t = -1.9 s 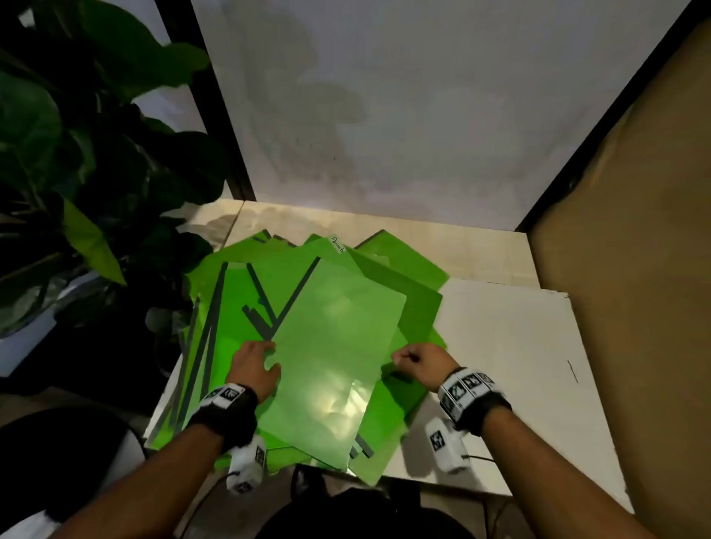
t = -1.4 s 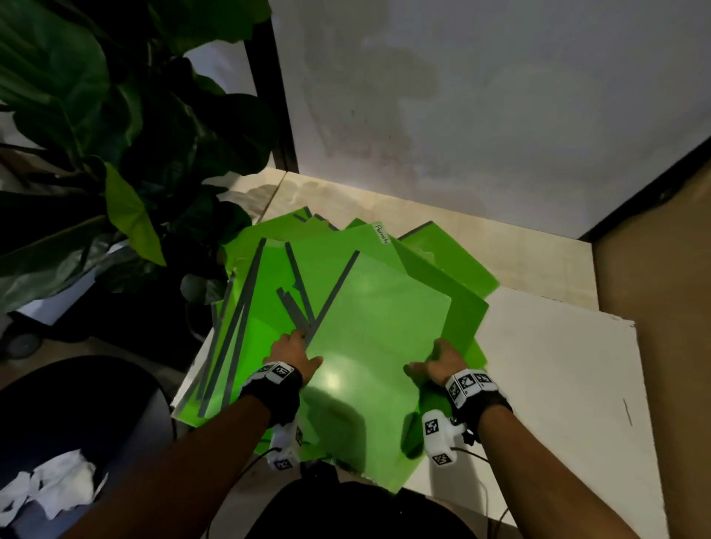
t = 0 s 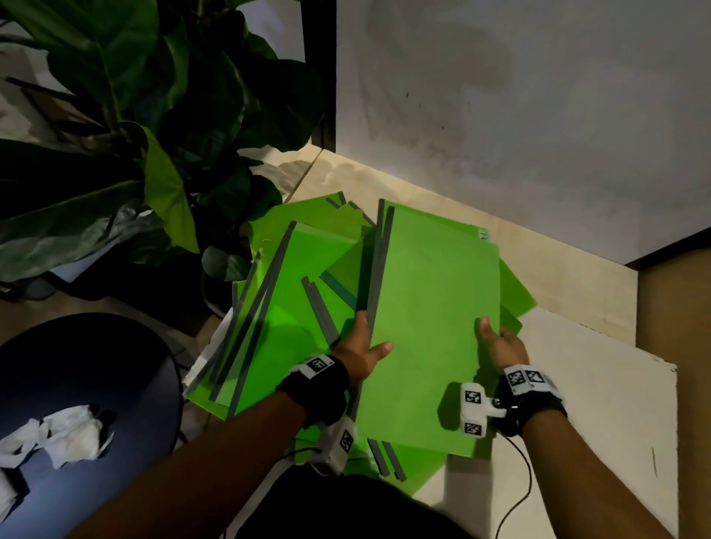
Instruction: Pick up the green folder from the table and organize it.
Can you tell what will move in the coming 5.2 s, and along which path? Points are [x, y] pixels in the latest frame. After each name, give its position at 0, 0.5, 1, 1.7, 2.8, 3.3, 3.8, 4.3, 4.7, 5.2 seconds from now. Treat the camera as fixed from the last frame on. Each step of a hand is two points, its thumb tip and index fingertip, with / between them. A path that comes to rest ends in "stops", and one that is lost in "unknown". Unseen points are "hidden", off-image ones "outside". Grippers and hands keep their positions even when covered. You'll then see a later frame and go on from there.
stack of green folders: [428, 331] [484, 360] [482, 357] [499, 348] [424, 330] [478, 336] [494, 381] [550, 389] [515, 351] [505, 350]
green folder with teal spine: [353, 272] [378, 273] [376, 292] [373, 266] [340, 289] [400, 266] [429, 298] [496, 300] [471, 258] [458, 262]
bright green folder with grey spine: hidden hidden hidden hidden hidden [340, 310] [376, 316] [408, 302] [341, 255] [356, 306]
left hand: [389, 341]/[363, 310] [355, 289]/[310, 266] [353, 325]/[321, 281] [328, 245]/[315, 248] [344, 264]/[338, 246] [333, 270]/[315, 251] [392, 362]/[337, 321] [400, 354]/[358, 299] [316, 252]/[281, 241] [339, 318]/[297, 306]
right hand: [482, 317]/[499, 327] [542, 326]/[557, 342] [541, 331]/[552, 346] [562, 328]/[563, 338] [495, 318]/[515, 314] [546, 334]/[556, 332] [558, 382]/[571, 389] [622, 415]/[615, 422] [581, 369]/[580, 390] [566, 368]/[570, 389]

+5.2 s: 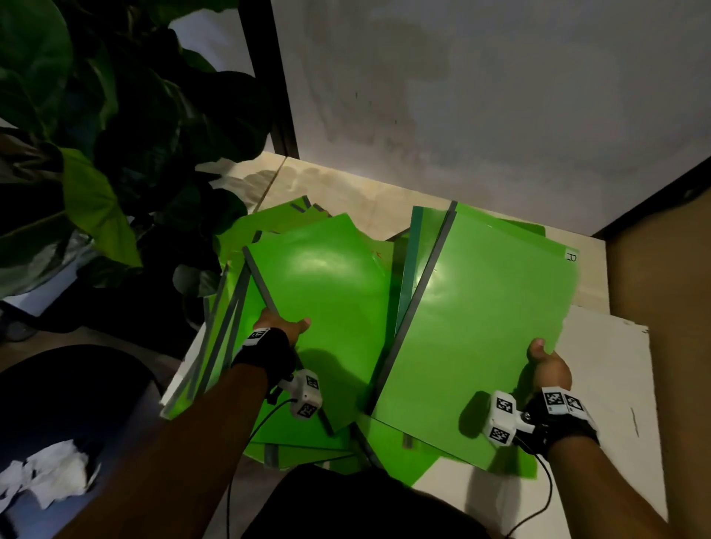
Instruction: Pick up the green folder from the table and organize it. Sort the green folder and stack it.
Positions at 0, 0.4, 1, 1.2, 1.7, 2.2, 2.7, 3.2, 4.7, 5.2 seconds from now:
stack of green folders: [478, 331] [466, 331] [466, 334] [476, 335] [418, 358] [403, 355] [414, 345] [405, 353] [412, 373] [413, 369]
green folder with teal spine: [422, 250] [401, 253] hidden hidden hidden hidden hidden hidden hidden hidden
bright green folder with grey spine: [328, 306] [318, 286] [377, 140] [396, 271] [418, 358] [403, 355] [414, 345] [405, 353] hidden hidden
bright green folder with grey spine: [258, 322] [258, 322] [258, 322] [258, 322] [258, 322] [258, 322] [293, 332] [277, 335] [412, 373] [413, 369]
left hand: [310, 319]/[269, 312] [291, 276]/[273, 267] [306, 150]/[298, 115] [356, 240]/[341, 209] [380, 309]/[342, 273] [360, 310]/[352, 305] [273, 331]/[225, 316] [245, 323]/[218, 310] [399, 261]/[395, 248] [389, 258]/[386, 237]
right hand: [535, 340]/[544, 361] [515, 326]/[520, 348] [504, 323]/[512, 336] [489, 319]/[500, 333] [467, 328]/[486, 335] [447, 333]/[459, 328] [449, 315]/[486, 320] [442, 324]/[480, 330] [453, 338]/[470, 332] [469, 286]/[473, 286]

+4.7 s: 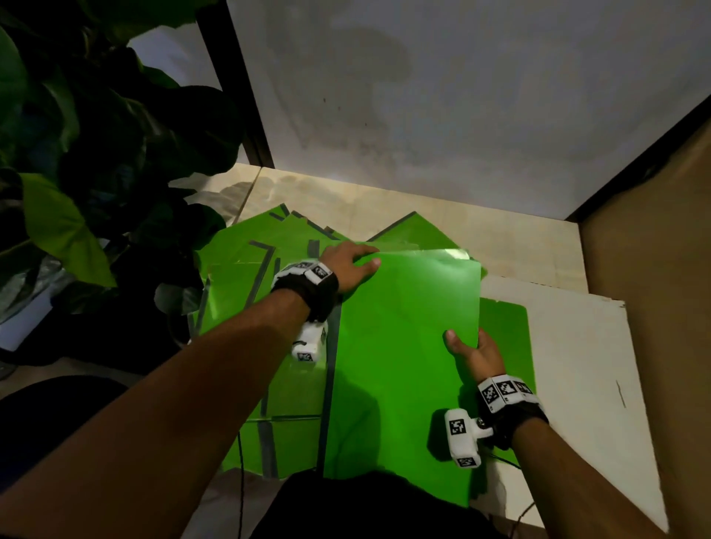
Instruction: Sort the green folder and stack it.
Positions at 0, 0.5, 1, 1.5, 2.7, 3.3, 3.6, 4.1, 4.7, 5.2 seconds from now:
stack of green folders: [402, 369] [402, 365] [406, 372] [407, 366] [468, 332] [450, 335] [446, 347] [444, 354] [421, 366] [424, 371]
bright green folder with grey spine: [402, 369] [401, 360] [401, 376] [403, 371] [462, 343] [441, 347] [439, 359] [441, 366] hidden hidden
yellow-green folder with grey spine: [294, 383] [294, 383] [294, 383] [294, 383] [302, 351] [289, 326] [279, 275] [325, 208] [422, 367] [426, 372]
left hand: [379, 260]/[374, 247] [369, 258]/[364, 237] [382, 265]/[383, 252] [361, 295]/[345, 299] [266, 357]/[231, 334] [241, 323]/[223, 308] [227, 288]/[228, 275] [260, 236]/[264, 212] [374, 365]/[349, 338] [378, 298]/[346, 275]
right hand: [439, 330]/[456, 323] [448, 277]/[454, 277] [460, 300]/[486, 300] [454, 345]/[482, 330] [513, 325]/[517, 320] [497, 321]/[502, 316] [491, 330]/[499, 326] [485, 327]/[490, 328] [470, 327]/[480, 339] [467, 353]/[473, 347]

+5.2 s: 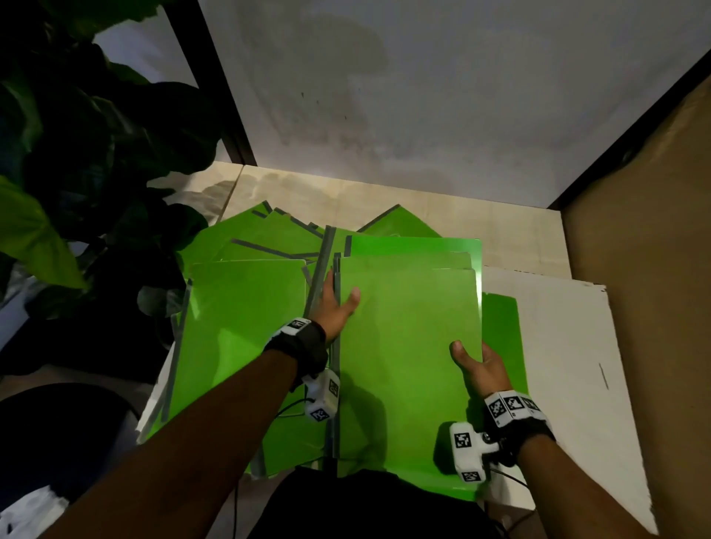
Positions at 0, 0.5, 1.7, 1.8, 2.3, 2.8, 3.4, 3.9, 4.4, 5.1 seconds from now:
stack of green folders: [409, 361] [417, 360] [401, 343] [405, 344] [402, 351] [398, 359] [375, 360] [376, 356] [376, 357] [295, 324]
yellow-green folder with grey spine: [409, 361] [418, 360] [401, 343] [404, 345] [401, 352] [449, 302] hidden hidden hidden hidden
green folder marked TASK LIST: hidden hidden [260, 336] [262, 335] [256, 280] [357, 310] [378, 365] [376, 367] [376, 371] [298, 337]
dark green folder: [503, 339] [503, 339] [503, 339] [503, 339] [503, 339] [503, 339] [503, 339] [503, 339] [503, 339] [465, 349]
left hand: [362, 291]/[329, 270] [360, 304]/[332, 279] [224, 364]/[171, 357] [220, 368]/[173, 361] [202, 292]/[179, 282] [302, 321]/[283, 298] [326, 341]/[295, 309] [358, 294]/[351, 263] [368, 297]/[357, 260] [259, 315]/[238, 312]
right hand: [451, 342]/[458, 335] [457, 342]/[470, 334] [435, 322]/[443, 314] [437, 322]/[445, 316] [432, 323]/[444, 317] [432, 320]/[456, 320] [409, 326]/[424, 321] [399, 321]/[423, 317] [405, 330]/[418, 320] [395, 309]/[404, 308]

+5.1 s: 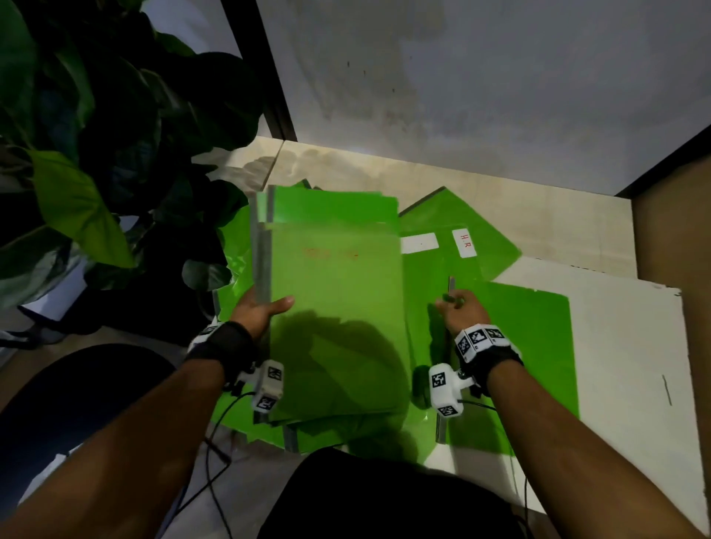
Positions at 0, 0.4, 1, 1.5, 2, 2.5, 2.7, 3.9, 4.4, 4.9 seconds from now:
stack of green folders: [331, 309] [299, 334] [307, 333] [305, 334] [302, 337] [289, 345] [292, 348] [298, 354] [299, 352] [294, 378]
green folder marked TASK LIST: [333, 322] [301, 343] [311, 340] [308, 341] hidden hidden hidden hidden hidden hidden
dark green folder: [517, 356] [506, 357] [428, 333] [441, 278] [299, 345] [262, 354] [262, 358] [270, 375] [271, 370] [255, 411]
green folder with two white labels: [433, 289] [433, 289] [399, 257] [394, 210] [256, 262] [210, 272] [212, 274] [220, 296] [222, 292] hidden
pair of glossy green folders: [306, 293] [306, 293] [306, 293] [306, 293] [306, 293] [305, 297] [318, 303] [408, 221] [505, 167] [257, 286]
left hand: [296, 298]/[276, 293] [252, 324]/[241, 326] [264, 322]/[243, 332] [262, 326]/[244, 334] [239, 303]/[243, 319] [252, 325]/[244, 339] [251, 324]/[238, 332] [254, 324]/[236, 329] [257, 325]/[232, 333] [227, 305]/[237, 309]
right hand: [435, 300]/[445, 300] [444, 321]/[470, 307] [447, 326]/[487, 310] [491, 240]/[505, 220] [363, 307]/[385, 297] [387, 310]/[422, 304] [402, 298]/[435, 300] [539, 172]/[551, 190] [636, 211]/[642, 220] [421, 222]/[425, 210]

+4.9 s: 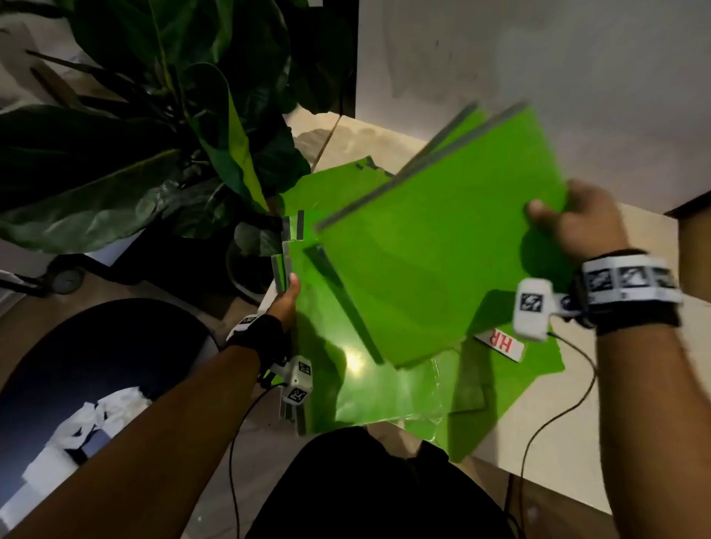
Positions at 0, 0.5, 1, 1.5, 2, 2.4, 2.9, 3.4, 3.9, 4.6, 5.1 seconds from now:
stack of green folders: [355, 350] [357, 328] [362, 325] [358, 325] [361, 326] [333, 309] [333, 316] [347, 314] [355, 328] [338, 318] [338, 315]
pair of glossy green folders: [444, 239] [372, 311] [377, 319] [360, 327] [364, 330] [338, 315] [336, 324] [350, 322] [354, 338] hidden hidden
green folder with red H.R. label: [505, 333] [505, 333] [505, 333] [505, 333] [482, 271] [462, 250] [430, 244] [500, 210] [603, 141] [426, 255] [430, 243]
glossy green folder with grey spine: hidden hidden hidden hidden hidden hidden hidden [453, 332] [476, 284] [389, 369] [384, 358]
left hand: [298, 270]/[301, 276] [315, 300]/[307, 305] [315, 306]/[307, 303] [322, 305]/[309, 300] [321, 306]/[307, 303] [283, 298]/[288, 296] [282, 304]/[280, 296] [301, 300]/[294, 292] [323, 292]/[304, 288] [337, 315]/[305, 301] [330, 314]/[301, 292]
right hand: [531, 208]/[532, 197] [391, 252]/[406, 230] [413, 295]/[446, 289] [405, 282]/[422, 266] [505, 305]/[542, 329] [497, 290]/[511, 292] [451, 280]/[484, 273] [538, 253]/[561, 237] [659, 220]/[679, 207] [468, 303]/[485, 295] [479, 251]/[509, 266]

